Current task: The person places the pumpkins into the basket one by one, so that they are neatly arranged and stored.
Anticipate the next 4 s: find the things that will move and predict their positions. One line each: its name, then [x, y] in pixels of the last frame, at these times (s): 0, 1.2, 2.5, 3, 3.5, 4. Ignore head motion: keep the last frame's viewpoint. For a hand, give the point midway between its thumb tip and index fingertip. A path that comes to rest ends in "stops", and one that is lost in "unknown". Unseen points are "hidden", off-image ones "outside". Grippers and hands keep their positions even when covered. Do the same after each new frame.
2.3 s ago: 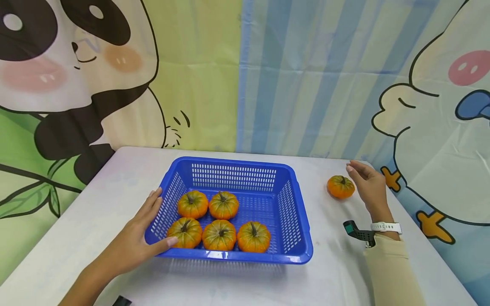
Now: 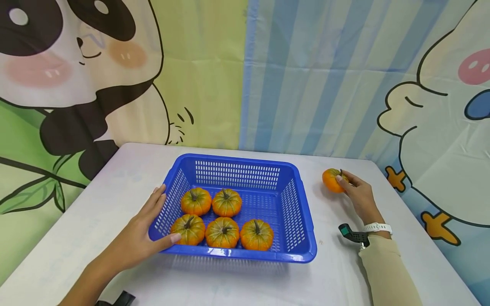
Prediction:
small orange pumpkin: [334, 180] [314, 171] [276, 176] [265, 180] [255, 184] [255, 201]
right hand: [340, 174] [318, 164] [275, 168] [259, 174] [248, 179] [246, 196]

